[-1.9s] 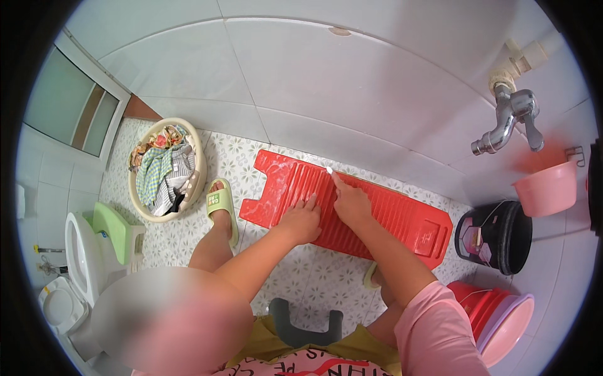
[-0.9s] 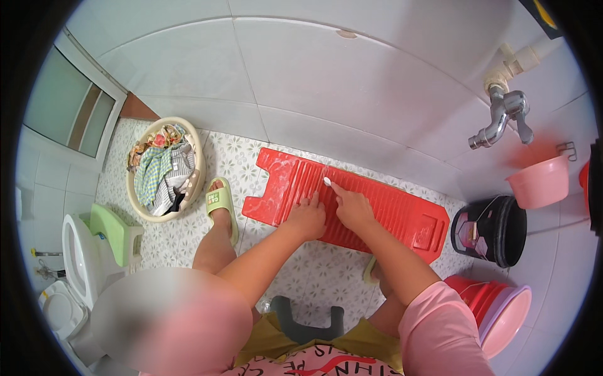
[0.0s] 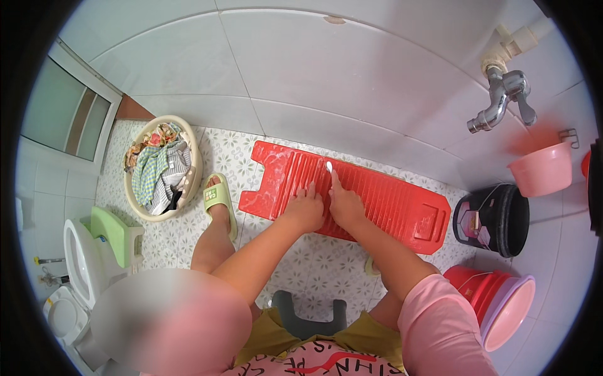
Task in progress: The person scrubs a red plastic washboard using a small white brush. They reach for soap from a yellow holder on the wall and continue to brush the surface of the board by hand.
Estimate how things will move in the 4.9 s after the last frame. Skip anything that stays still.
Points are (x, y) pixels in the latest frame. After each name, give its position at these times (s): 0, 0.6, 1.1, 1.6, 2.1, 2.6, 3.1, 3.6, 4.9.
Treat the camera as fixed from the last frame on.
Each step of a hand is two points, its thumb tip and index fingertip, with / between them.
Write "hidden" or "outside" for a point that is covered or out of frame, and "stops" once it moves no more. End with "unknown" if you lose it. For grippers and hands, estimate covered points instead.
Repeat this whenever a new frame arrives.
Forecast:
right hand: (331, 193)/(336, 171) (329, 201)/(333, 176) (336, 202)/(327, 175) (341, 194)/(328, 173) (342, 190)/(330, 174) (343, 192)/(330, 173) (340, 192)/(330, 174) (332, 191)/(328, 173) (325, 200)/(328, 175)

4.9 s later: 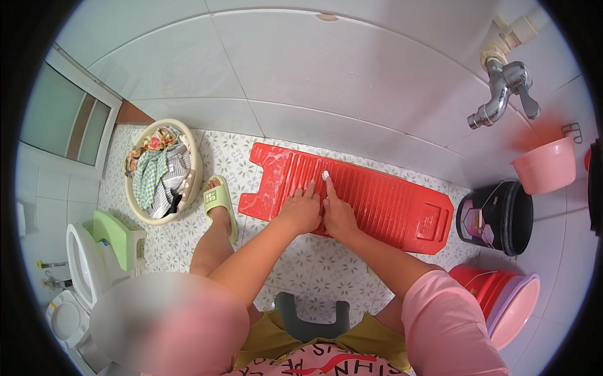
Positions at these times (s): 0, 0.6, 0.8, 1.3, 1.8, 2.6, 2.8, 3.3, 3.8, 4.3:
small white toothbrush with pink handle: (329, 183) (331, 181) (333, 171) (332, 170) (333, 170) (330, 182) (334, 173) (334, 172) (331, 179) (331, 182)
right hand: (326, 202)/(329, 177) (329, 199)/(332, 173) (333, 190)/(336, 164) (338, 189)/(334, 163) (337, 187)/(331, 164) (338, 193)/(329, 177) (340, 186)/(332, 170) (339, 186)/(333, 169) (337, 193)/(330, 175) (334, 192)/(335, 171)

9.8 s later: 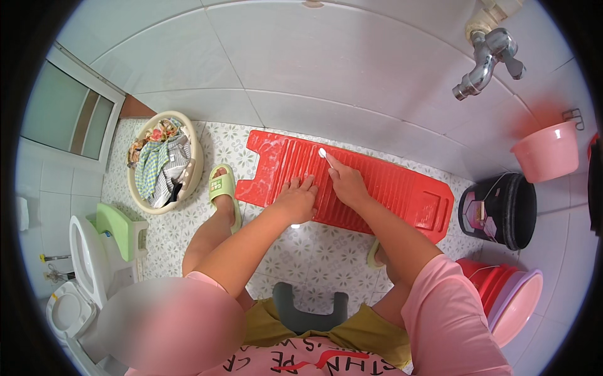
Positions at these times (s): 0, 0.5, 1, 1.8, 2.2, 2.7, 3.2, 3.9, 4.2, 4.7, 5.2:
small white toothbrush with pink handle: (329, 162) (328, 169) (327, 174) (323, 180) (323, 177) (320, 161) (478, 11) hidden hidden hidden hidden
right hand: (333, 170)/(329, 154) (331, 178)/(327, 160) (329, 183)/(326, 165) (328, 192)/(322, 173) (329, 189)/(323, 169) (325, 175)/(322, 147) (480, 60)/outside unknown

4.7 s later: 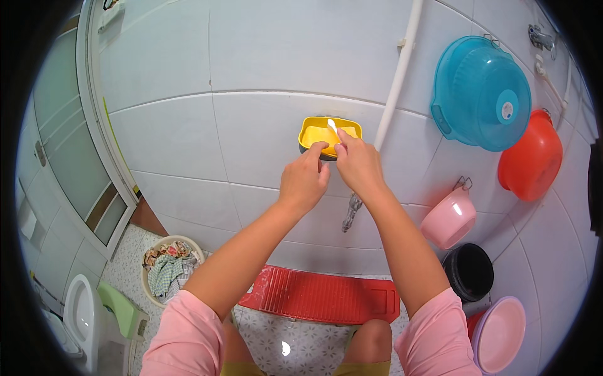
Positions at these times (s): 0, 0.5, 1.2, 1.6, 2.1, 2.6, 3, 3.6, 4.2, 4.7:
small white toothbrush with pink handle: (337, 133) (324, 133) (310, 282) (302, 288) (303, 285) (302, 285) (300, 291) (301, 287) stops
left hand: (324, 166)/(323, 145) (312, 165)/(300, 139) (286, 315)/(281, 301) (295, 323)/(288, 304) (296, 320)/(292, 299) stops
right hand: (340, 147)/(340, 132) (326, 146)/(327, 133) (314, 286)/(310, 284) (307, 290)/(307, 291) (310, 287)/(310, 288) (310, 289)/(301, 281) (316, 296)/(300, 288) (318, 295)/(300, 285) (316, 294)/(299, 284) (309, 292)/(299, 283)

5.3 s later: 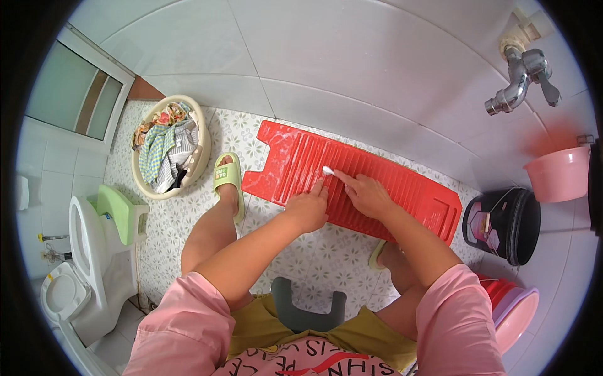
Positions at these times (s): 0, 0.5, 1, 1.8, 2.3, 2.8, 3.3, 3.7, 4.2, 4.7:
small white toothbrush with pink handle: (336, 175) (338, 171) (340, 167) (336, 175) (334, 179) (335, 180) (331, 186) stops
right hand: (349, 187)/(338, 169) (351, 187)/(340, 167) (351, 185)/(340, 164) (347, 191)/(337, 168) (343, 192)/(335, 173) (346, 193)/(334, 176) (345, 199)/(331, 181) stops

